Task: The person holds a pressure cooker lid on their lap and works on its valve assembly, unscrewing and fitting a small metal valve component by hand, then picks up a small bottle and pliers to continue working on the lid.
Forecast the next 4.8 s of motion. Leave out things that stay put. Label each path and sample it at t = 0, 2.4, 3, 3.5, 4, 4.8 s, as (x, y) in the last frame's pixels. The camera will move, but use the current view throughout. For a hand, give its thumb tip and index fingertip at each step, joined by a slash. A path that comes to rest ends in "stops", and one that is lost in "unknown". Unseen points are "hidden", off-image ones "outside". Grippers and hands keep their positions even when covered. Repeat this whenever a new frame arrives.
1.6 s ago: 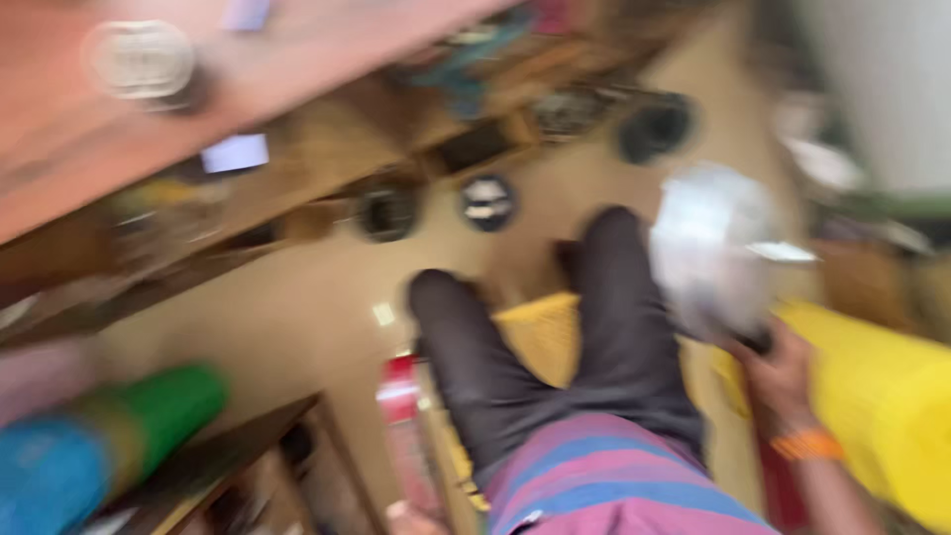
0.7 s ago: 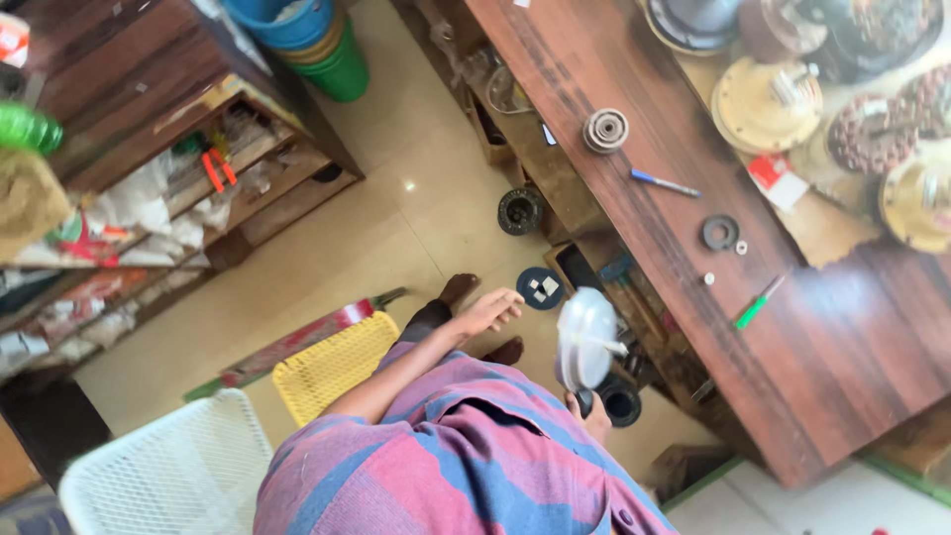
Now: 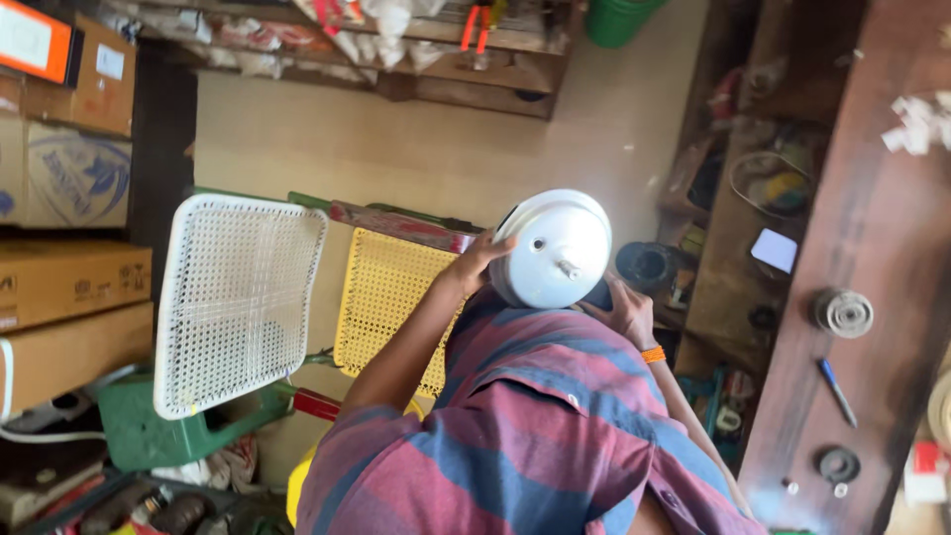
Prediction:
aluminium pressure cooker lid: (553, 250) outside outside outside outside outside
left hand: (517, 232)/(535, 221) outside outside outside outside outside
right hand: (567, 290)/(593, 252) outside outside outside outside outside

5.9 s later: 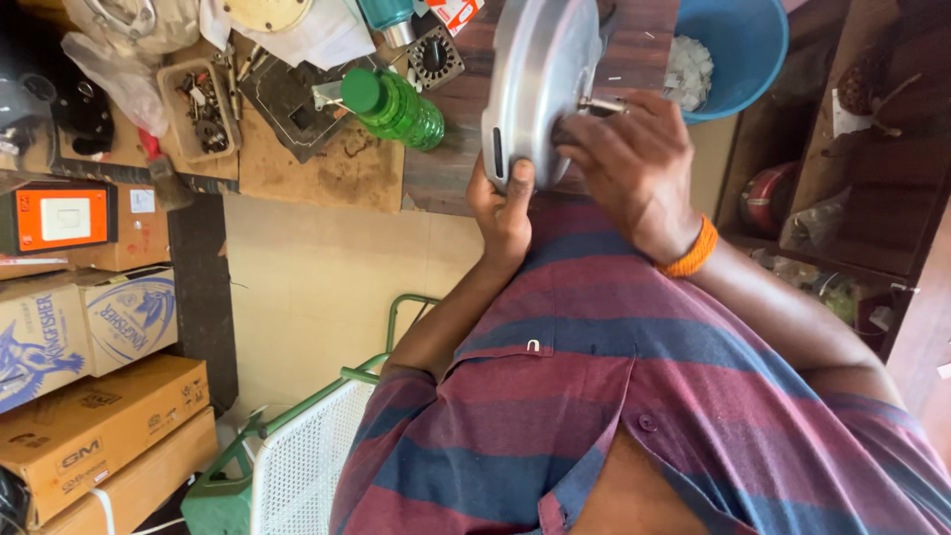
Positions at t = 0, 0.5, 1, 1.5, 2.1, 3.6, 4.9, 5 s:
aluminium pressure cooker lid: (544, 86) (569, 111) (563, 111) (537, 94) (492, 57) (530, 76) (519, 91) (525, 85)
brown sandpaper piece: (571, 134) (603, 155) (604, 160) (563, 144) (537, 112) (557, 112) (544, 125) (557, 123)
left hand: (521, 167)/(522, 147) (548, 193)/(545, 170) (535, 193)/(532, 168) (513, 171)/(512, 165) (466, 150)/(464, 123) (488, 121)/(496, 107) (475, 148)/(483, 132) (480, 147)/(487, 125)
right hand: (560, 144)/(567, 116) (597, 167)/(611, 146) (595, 171)/(590, 152) (562, 145)/(561, 132) (523, 116)/(531, 86) (544, 104)/(536, 94) (528, 129)/(518, 125) (540, 119)/(529, 113)

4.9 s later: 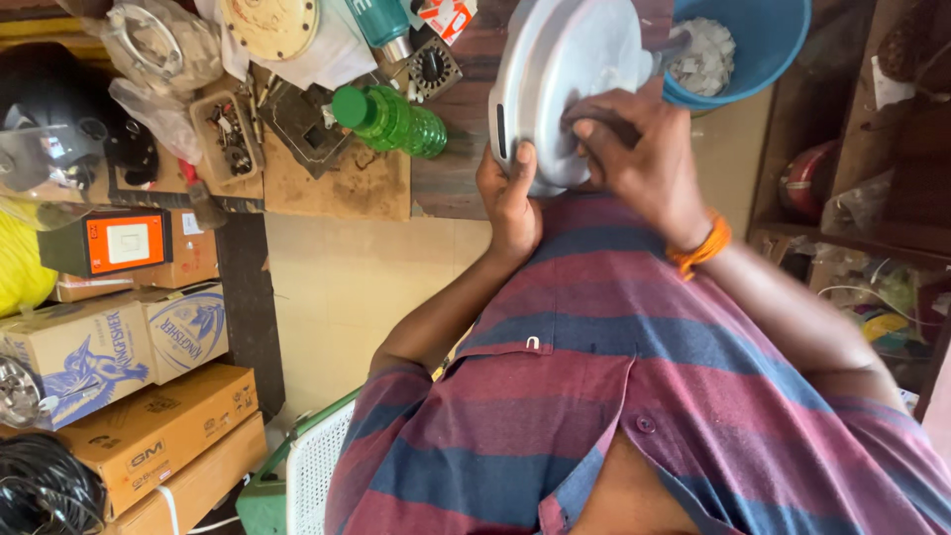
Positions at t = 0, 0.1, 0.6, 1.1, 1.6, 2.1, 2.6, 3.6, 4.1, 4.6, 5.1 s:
aluminium pressure cooker lid: (568, 89) (574, 82) (554, 69) (543, 79) (549, 78) (534, 80) (552, 80) (548, 74) (535, 72) (538, 74) (543, 70)
brown sandpaper piece: (597, 123) (612, 120) (591, 117) (572, 130) (568, 128) (557, 133) (572, 121) (583, 129) (589, 125) (585, 125) (575, 116)
left hand: (523, 151)/(530, 134) (529, 151)/(534, 127) (506, 136)/(514, 119) (505, 137)/(507, 119) (505, 138)/(513, 130) (481, 154)/(484, 128) (493, 139)/(500, 120) (507, 144)/(512, 132) (496, 155)/(499, 136) (491, 149)/(492, 124) (503, 147)/(503, 125)
right hand: (581, 128)/(570, 125) (594, 117)/(581, 112) (574, 114)/(569, 98) (560, 132)/(554, 112) (561, 128)/(564, 115) (543, 135)/(533, 113) (550, 114)/(551, 95) (568, 121)/(571, 101) (564, 131)/(558, 112) (558, 124)/(561, 98) (550, 113)/(549, 110)

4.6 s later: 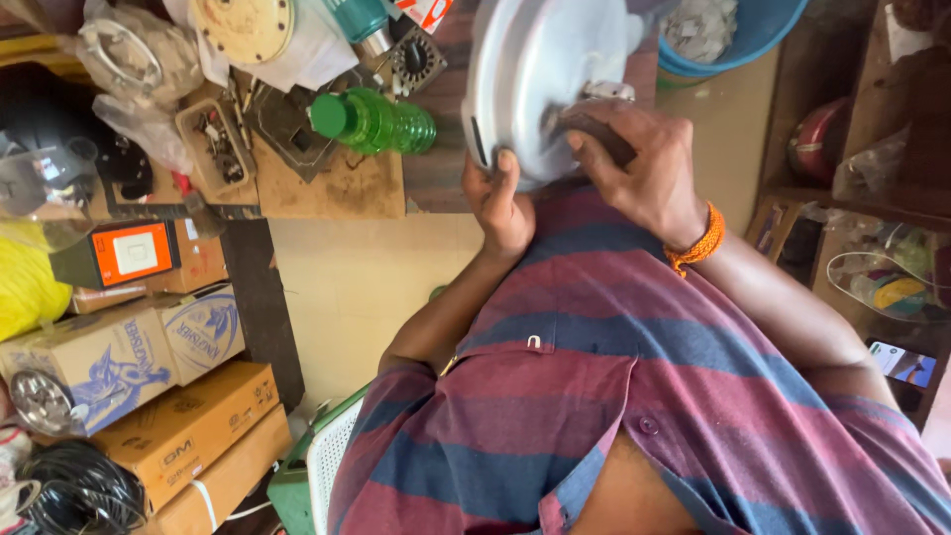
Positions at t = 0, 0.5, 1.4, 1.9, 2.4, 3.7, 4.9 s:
aluminium pressure cooker lid: (548, 83) (553, 78) (527, 64) (543, 65) (557, 64) (458, 103) (504, 14)
brown sandpaper piece: (597, 135) (587, 127) (553, 126) (561, 134) (580, 135) (540, 53) hidden
left hand: (505, 161)/(504, 134) (516, 157)/(514, 133) (474, 151)/(478, 130) (496, 152)/(498, 137) (502, 159)/(508, 151) (499, 153)/(505, 120) (499, 160)/(495, 156)
right hand: (572, 139)/(574, 113) (564, 130)/(563, 125) (526, 127)/(524, 105) (550, 123)/(550, 108) (565, 120)/(561, 108) (654, 104)/(644, 97) (746, 72)/(743, 64)

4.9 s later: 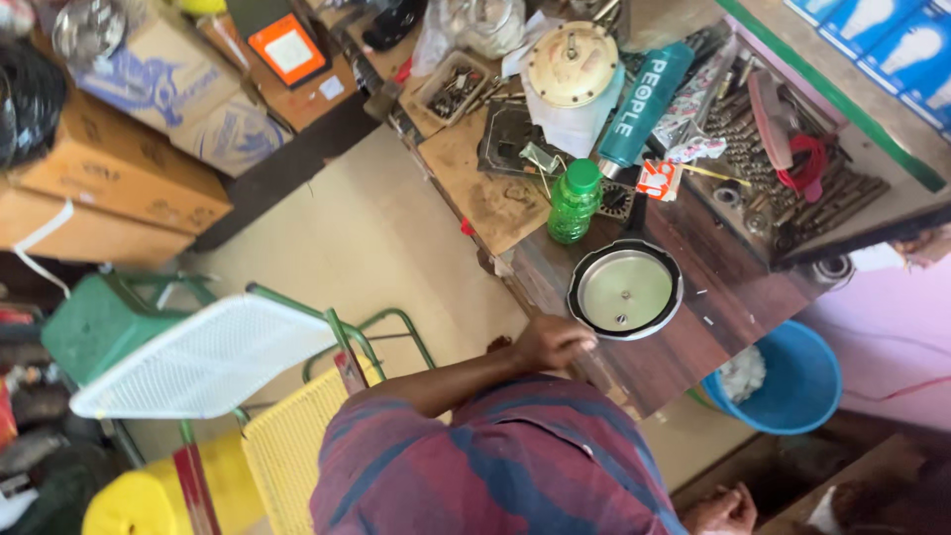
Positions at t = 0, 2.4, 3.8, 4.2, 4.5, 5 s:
left hand: (587, 347)/(587, 341) outside outside outside outside outside
right hand: (744, 470)/(745, 463) outside outside outside outside outside

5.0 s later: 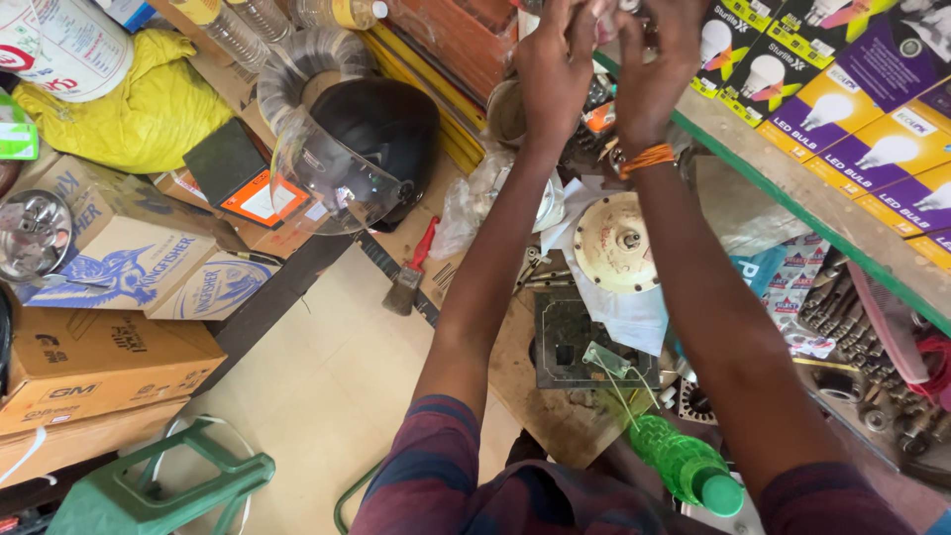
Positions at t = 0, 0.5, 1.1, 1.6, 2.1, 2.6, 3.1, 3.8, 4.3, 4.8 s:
small metal safety valve: (624, 18) outside outside outside outside outside outside outside outside outside
left hand: (594, 3)/outside outside/(659, 516) outside outside outside outside outside outside outside outside
right hand: (626, 11)/outside outside outside outside outside outside outside outside outside outside

